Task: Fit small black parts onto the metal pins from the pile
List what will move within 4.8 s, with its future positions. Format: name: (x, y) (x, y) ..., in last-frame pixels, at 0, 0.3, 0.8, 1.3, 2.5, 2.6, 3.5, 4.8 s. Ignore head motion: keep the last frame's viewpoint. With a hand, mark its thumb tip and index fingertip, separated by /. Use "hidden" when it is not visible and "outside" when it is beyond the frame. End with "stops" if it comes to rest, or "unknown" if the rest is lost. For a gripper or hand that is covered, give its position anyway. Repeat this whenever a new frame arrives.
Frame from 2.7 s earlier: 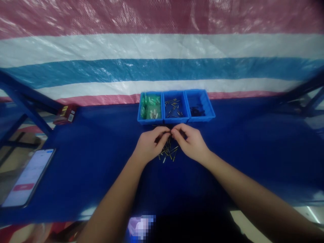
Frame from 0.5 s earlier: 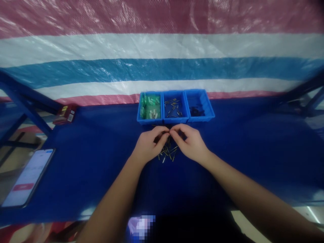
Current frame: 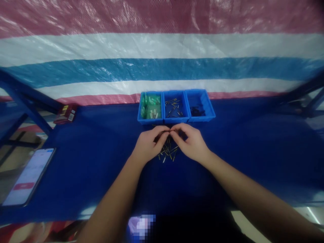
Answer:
right hand: (173, 133)/(170, 132) (172, 134)/(170, 133) (171, 132)/(170, 132) (172, 130)/(172, 138) (169, 137)/(168, 134) (170, 135)/(169, 136) (173, 130)/(173, 136) (171, 133)/(172, 139)

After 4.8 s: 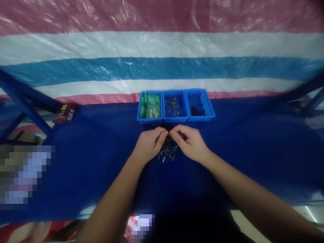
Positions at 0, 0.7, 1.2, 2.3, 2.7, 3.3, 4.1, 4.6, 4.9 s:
right hand: (171, 132)/(172, 138) (171, 133)/(170, 135) (172, 131)/(173, 138) (173, 130)/(174, 139) (173, 128)/(175, 139) (171, 133)/(170, 136) (184, 116)/(183, 126) (194, 112)/(190, 120) (194, 112)/(189, 119)

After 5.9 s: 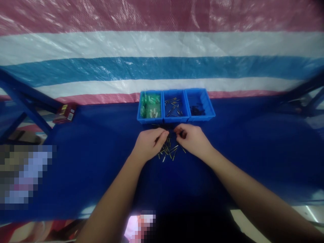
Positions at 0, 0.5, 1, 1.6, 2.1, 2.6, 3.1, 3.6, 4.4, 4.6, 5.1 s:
small black part: hidden (176, 134) (172, 133) (172, 132) (171, 131) (170, 130) stops
left hand: (166, 134)/(166, 138) (166, 134)/(166, 138) (168, 136)/(171, 131) (169, 136)/(168, 134) (168, 135)/(169, 131) (167, 134)/(168, 130) (167, 134)/(168, 131) (167, 134)/(168, 130) (166, 134)/(168, 131) stops
right hand: (180, 137)/(174, 133) (180, 136)/(175, 134) (172, 138)/(174, 134) (173, 134)/(173, 131) stops

